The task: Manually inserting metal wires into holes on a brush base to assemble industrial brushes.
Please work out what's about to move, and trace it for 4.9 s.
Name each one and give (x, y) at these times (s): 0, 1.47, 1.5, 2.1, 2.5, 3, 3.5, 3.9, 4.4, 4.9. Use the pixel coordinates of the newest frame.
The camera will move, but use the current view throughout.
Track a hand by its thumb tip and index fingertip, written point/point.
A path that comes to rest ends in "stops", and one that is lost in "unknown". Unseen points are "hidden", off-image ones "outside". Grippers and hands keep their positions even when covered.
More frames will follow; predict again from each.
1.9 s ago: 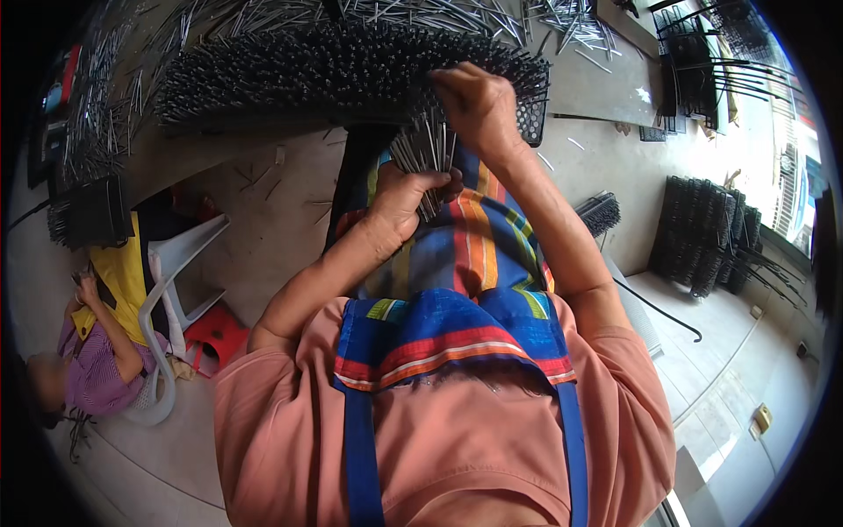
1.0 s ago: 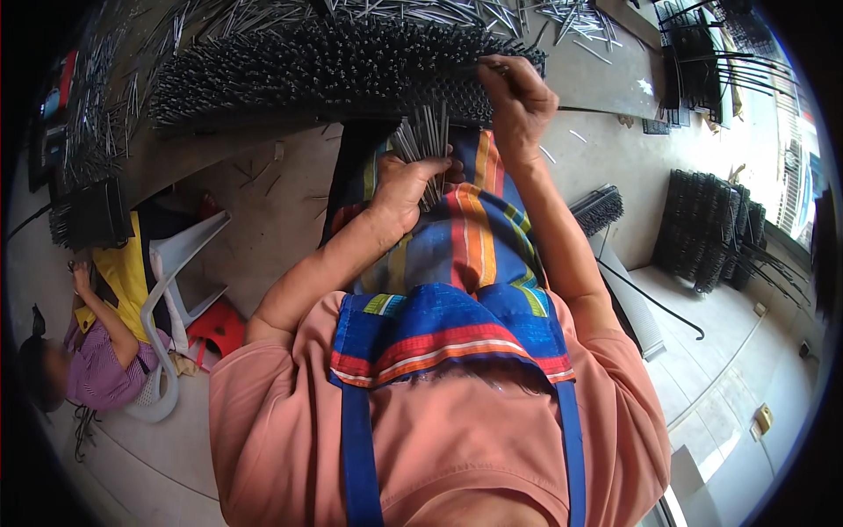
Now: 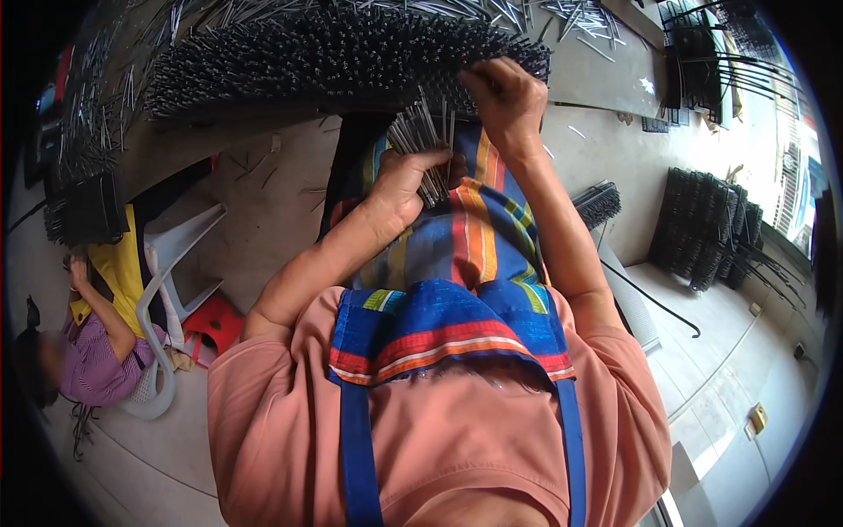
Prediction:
bundle of metal wires: (425, 145) (429, 139) (428, 140) (439, 142) (444, 140) (453, 143) (446, 139) (447, 141) (454, 144) (451, 163)
left hand: (448, 153)/(453, 147) (452, 148)/(453, 145) (450, 150)/(451, 147) (462, 152)/(463, 142) (462, 153)/(465, 141) (478, 157)/(482, 140) (469, 155)/(471, 144) (469, 155)/(470, 144) (478, 162)/(482, 144) (466, 179)/(472, 165)
right hand: (467, 81)/(475, 80) (485, 59)/(488, 52) (481, 60)/(484, 54) (492, 88)/(493, 86) (511, 64)/(516, 54) (479, 132)/(488, 139) (525, 75)/(532, 74) (513, 71)/(517, 67) (481, 129)/(485, 131) (552, 86)/(554, 85)

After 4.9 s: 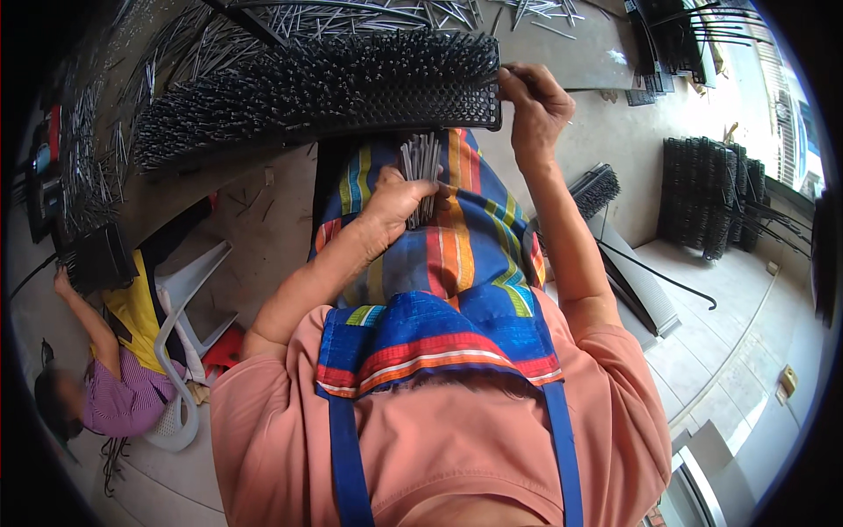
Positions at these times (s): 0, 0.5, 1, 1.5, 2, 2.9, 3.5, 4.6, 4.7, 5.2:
bundle of metal wires: (420, 171) (418, 159) (428, 149) (410, 171) (410, 165) (417, 155) (372, 169) (378, 160) (379, 161) (382, 154)
left hand: (437, 185)/(442, 170) (441, 171)/(443, 156) (453, 159)/(455, 144) (434, 182)/(435, 173) (432, 176)/(436, 163) (441, 166)/(443, 149) (397, 173)/(397, 160) (399, 165)/(401, 149) (400, 165)/(401, 148) (409, 160)/(409, 139)
right hand: (501, 76)/(503, 74) (478, 72)/(483, 66) (447, 132)/(456, 136) (509, 73)/(512, 73) (507, 69)/(510, 65) (448, 129)/(451, 128) (414, 74)/(414, 67) (405, 82)/(408, 73) (404, 81)/(408, 73) (414, 117)/(420, 123)

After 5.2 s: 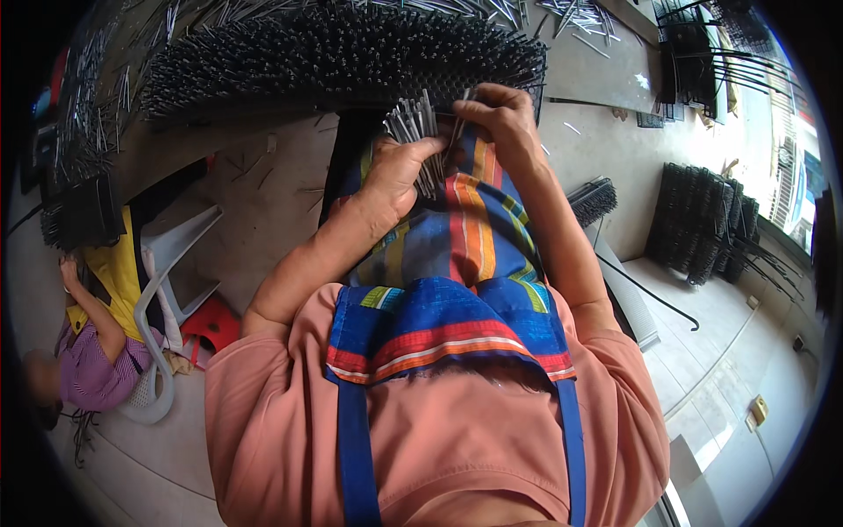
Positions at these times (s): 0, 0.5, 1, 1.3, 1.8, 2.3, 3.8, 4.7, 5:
bundle of metal wires: (418, 134) (425, 148) (424, 138) (428, 141) (429, 143) (435, 132) (437, 145) (401, 148) (404, 146)
left hand: (445, 145)/(448, 124) (443, 161)/(448, 147) (447, 147)/(449, 133) (454, 146)/(459, 131) (451, 148)/(457, 136) (460, 138)/(460, 128) (456, 155)/(459, 145) (425, 151)/(427, 140) (426, 150)/(428, 137)
right hand: (459, 104)/(463, 110) (473, 68)/(476, 60) (464, 63)/(468, 54) (457, 116)/(464, 112) (500, 70)/(505, 65) (491, 70)/(492, 59) (508, 74)/(513, 66) (452, 58)/(455, 52) (434, 66)/(437, 57)

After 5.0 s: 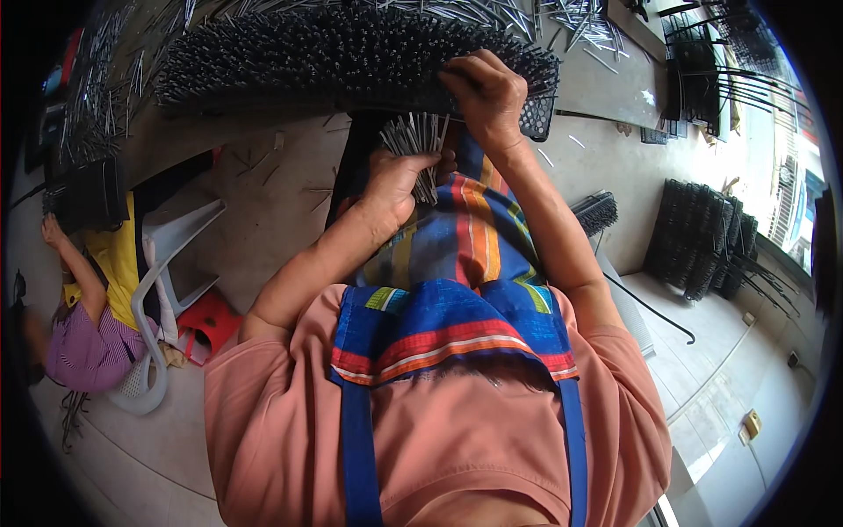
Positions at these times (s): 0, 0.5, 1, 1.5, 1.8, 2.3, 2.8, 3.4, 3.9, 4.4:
bundle of metal wires: (418, 149) (422, 145) (423, 153) (428, 145) (429, 140) (435, 144) (429, 151) (442, 138) (445, 155) (445, 149)
left hand: (439, 154)/(441, 142) (446, 145)/(448, 128) (445, 166)/(450, 158) (451, 151)/(454, 146) (449, 146)/(451, 136) (462, 150)/(465, 135) (452, 161)/(455, 151) (464, 147)/(466, 136) (461, 161)/(467, 153) (463, 157)/(465, 145)
right hand: (452, 72)/(455, 64) (447, 118)/(451, 118) (490, 69)/(493, 65) (472, 70)/(474, 63) (471, 83)/(467, 66) (469, 117)/(472, 119) (508, 75)/(511, 72) (486, 89)/(491, 81) (531, 81)/(535, 79) (515, 78)/(519, 74)

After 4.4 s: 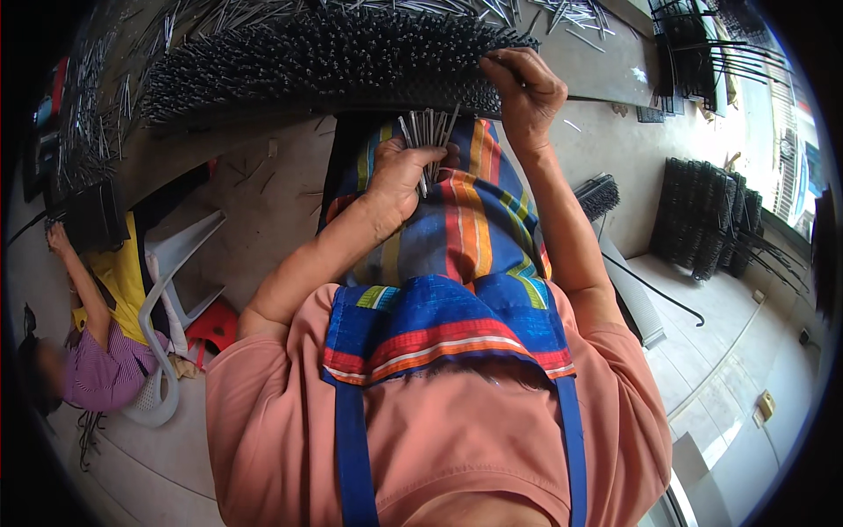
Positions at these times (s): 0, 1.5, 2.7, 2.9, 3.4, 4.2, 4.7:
bundle of metal wires: (425, 144) (398, 152) (402, 137) (402, 135) (408, 142) stops
left hand: (444, 149)/(446, 138) (415, 151)/(418, 141) (419, 138)/(420, 125) (418, 137)/(419, 125) (431, 139)/(435, 125) (431, 150)/(433, 137) (430, 139)/(437, 131)
right hand: (488, 64)/(492, 60) (440, 66)/(443, 59) (429, 71)/(429, 60) (435, 69)/(434, 59) (431, 119)/(434, 117) (451, 78)/(453, 71) (465, 98)/(467, 103)

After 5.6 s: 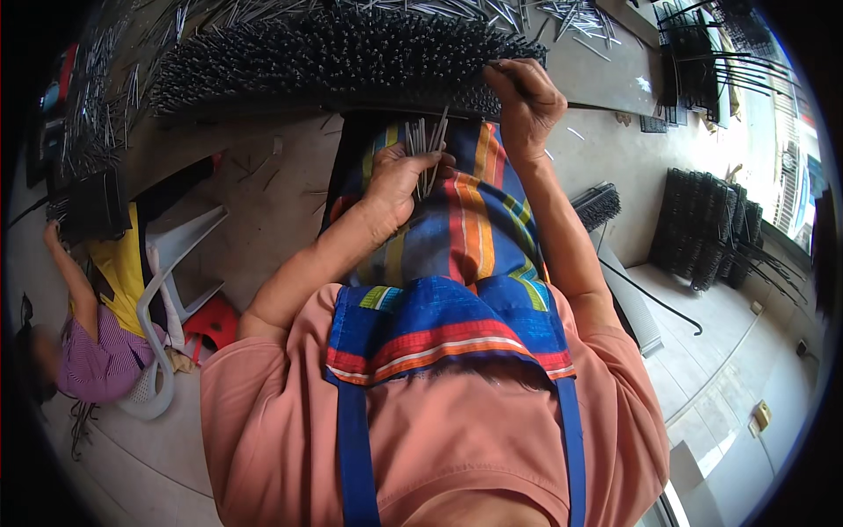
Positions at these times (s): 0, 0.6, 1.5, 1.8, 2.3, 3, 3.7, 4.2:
bundle of metal wires: (424, 150) (434, 138) (470, 143) (476, 135) (484, 141) (479, 133) (477, 138) (484, 134)
left hand: (439, 156)/(442, 145) (453, 142)/(457, 131) (484, 148)/(491, 141) (488, 140)/(496, 136) (494, 146)/(503, 142) (487, 144)/(495, 137) (484, 145)/(493, 136) (489, 137)/(497, 129)
right hand: (491, 74)/(496, 70) (469, 106)/(476, 106) (533, 79)/(537, 75) (524, 81)/(528, 75) (498, 124)/(500, 125) (555, 82)/(560, 81) (537, 82)/(539, 77) (527, 98)/(530, 83)

